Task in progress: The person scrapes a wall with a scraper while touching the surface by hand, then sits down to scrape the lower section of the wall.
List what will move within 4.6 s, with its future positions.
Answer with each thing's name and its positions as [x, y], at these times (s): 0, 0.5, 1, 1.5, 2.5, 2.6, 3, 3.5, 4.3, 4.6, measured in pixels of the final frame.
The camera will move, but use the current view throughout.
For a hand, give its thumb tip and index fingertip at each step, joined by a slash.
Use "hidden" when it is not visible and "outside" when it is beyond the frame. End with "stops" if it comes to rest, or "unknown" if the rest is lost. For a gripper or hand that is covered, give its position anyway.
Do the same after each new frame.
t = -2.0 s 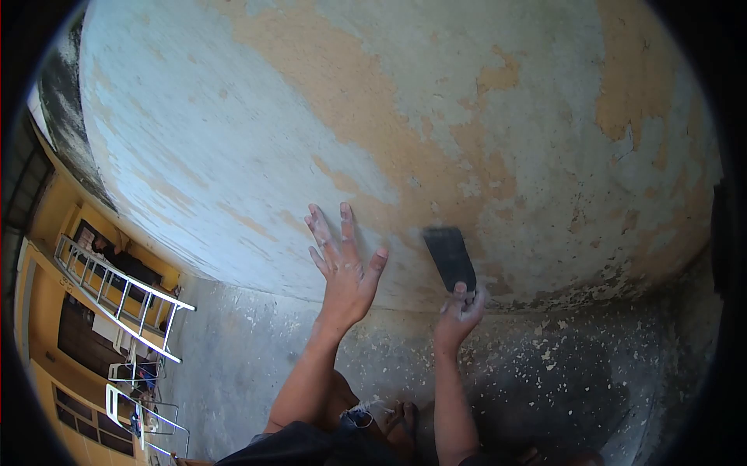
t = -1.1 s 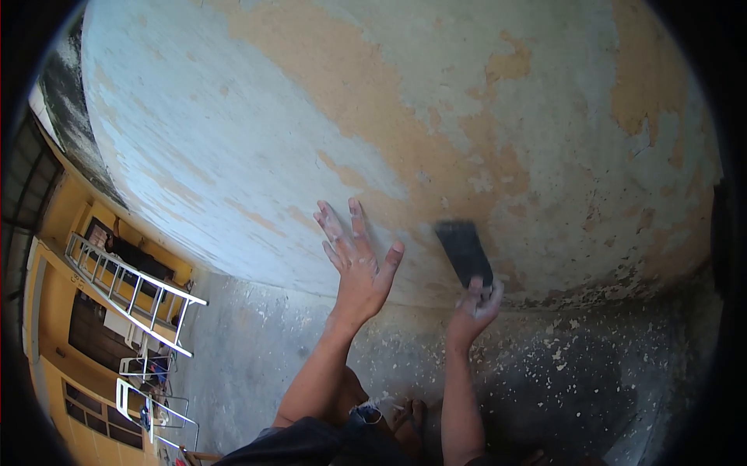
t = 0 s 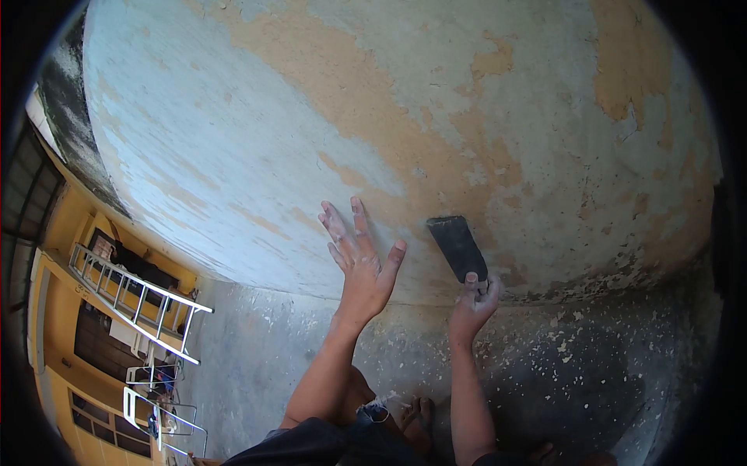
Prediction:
scraper wrapped in black sandpaper: [459, 250] [460, 254] [462, 259] [455, 245] [466, 258] [470, 251] [466, 254] [491, 270] [493, 261] [495, 271]
right hand: [473, 275]/[479, 276] [469, 276]/[474, 277] [471, 281]/[476, 283] [467, 276]/[473, 275] [479, 280]/[488, 279] [485, 275]/[490, 275] [480, 277]/[487, 278] [498, 284]/[502, 283] [501, 280]/[504, 280] [505, 287]/[508, 287]

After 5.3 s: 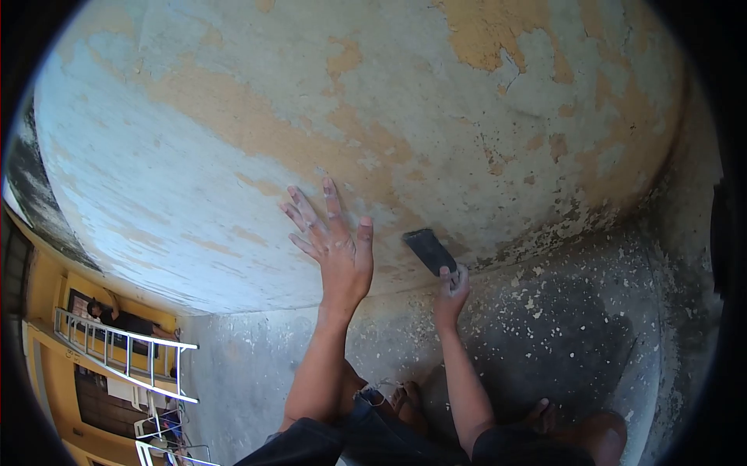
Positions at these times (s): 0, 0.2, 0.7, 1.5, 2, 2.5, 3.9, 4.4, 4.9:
scraper wrapped in black sandpaper: [431, 253] [418, 245] [422, 258] [417, 264] [397, 247] [339, 266] [362, 258] [413, 249] [449, 253]
right hand: [444, 265]/[450, 262] [436, 262]/[443, 259] [433, 271]/[441, 267] [428, 273]/[436, 273] [413, 267]/[419, 267] [363, 285]/[361, 284] [385, 284]/[387, 264] [437, 267]/[436, 248] [460, 266]/[463, 260]

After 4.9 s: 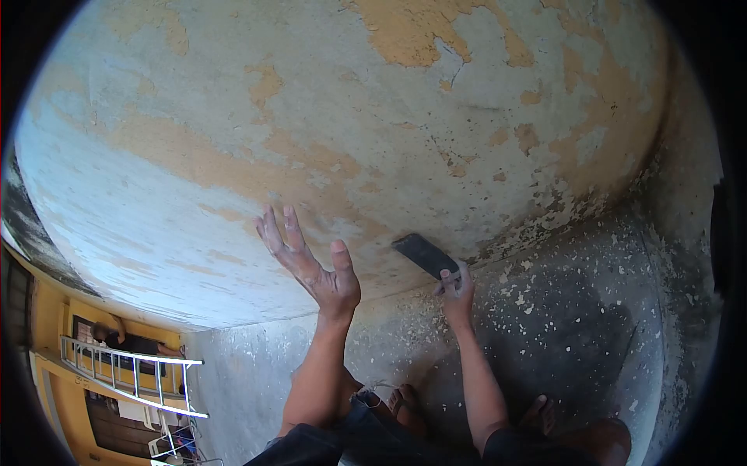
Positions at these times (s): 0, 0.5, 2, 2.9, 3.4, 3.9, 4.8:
scraper wrapped in black sandpaper: [427, 256] [407, 243] [405, 240] [422, 254] [400, 238] [421, 246] [408, 241]
left hand: [341, 243]/[285, 206] [345, 223]/[286, 196] [357, 218]/[286, 192] [337, 250]/[274, 212] [360, 258]/[296, 213] stops
right hand: [439, 269]/[443, 263] [421, 258]/[426, 249] [424, 257]/[431, 246] [430, 266]/[432, 263] [423, 259]/[429, 250] [435, 263]/[440, 257] [428, 260]/[433, 255]

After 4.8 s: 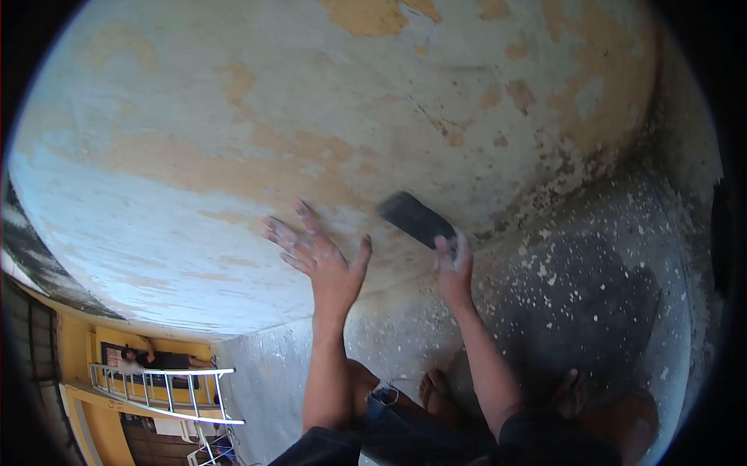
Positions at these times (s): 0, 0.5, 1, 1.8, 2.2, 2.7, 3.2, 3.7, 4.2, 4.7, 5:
scraper wrapped in black sandpaper: [418, 221] [430, 233] [430, 248] [435, 247] [428, 248] [406, 234] [408, 229] [353, 229] [366, 239] [394, 241] [378, 224]
right hand: [440, 238]/[445, 233] [444, 245]/[448, 236] [445, 255]/[449, 250] [450, 262]/[455, 255] [445, 264]/[451, 257] [423, 250]/[429, 241] [428, 244]/[436, 238] [380, 249]/[390, 244] [384, 254]/[390, 249] [411, 254]/[417, 247] [402, 239]/[407, 231]

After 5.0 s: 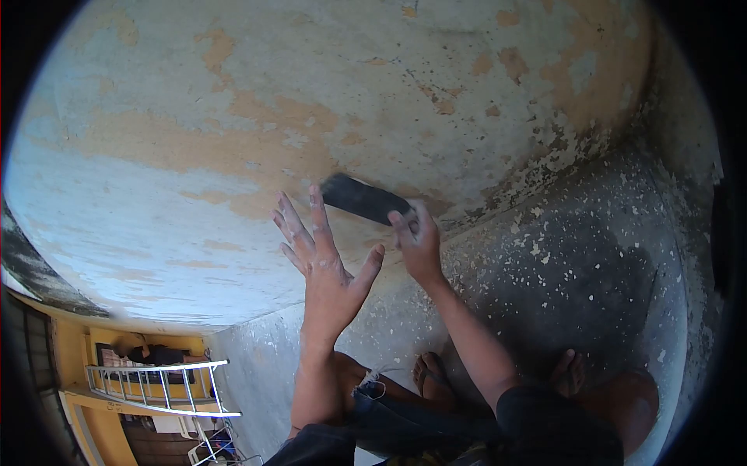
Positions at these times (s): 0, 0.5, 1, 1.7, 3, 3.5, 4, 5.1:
scraper wrapped in black sandpaper: [366, 200] [373, 194] [377, 189] [414, 208] [387, 188] [386, 187] [388, 184] [414, 191]
right hand: [391, 215]/[396, 207] [400, 208]/[405, 206] [405, 202]/[414, 195] [428, 225]/[431, 219] [414, 202]/[418, 197] [413, 203]/[416, 199] [417, 200]/[425, 191] [435, 207]/[443, 200]

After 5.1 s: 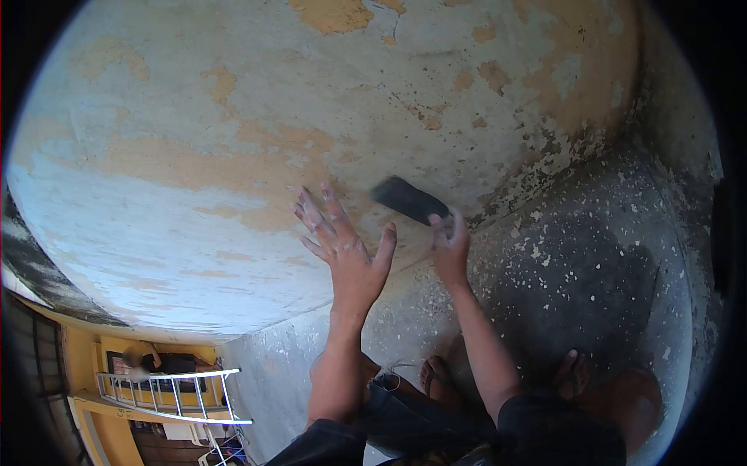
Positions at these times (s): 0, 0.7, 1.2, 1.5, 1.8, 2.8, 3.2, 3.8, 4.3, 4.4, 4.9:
scraper wrapped in black sandpaper: [412, 202] [428, 222] [428, 230] [396, 209] [414, 221] [434, 228] [430, 223] [425, 219] [431, 219] [411, 207] [397, 199]
right hand: [432, 216]/[440, 209] [444, 236]/[450, 229] [443, 241]/[450, 233] [421, 222]/[429, 214] [431, 234]/[437, 227] [447, 239]/[452, 234] [445, 234]/[450, 229] [442, 231]/[446, 225] [446, 232]/[451, 225] [431, 221]/[437, 215] [419, 215]/[424, 212]

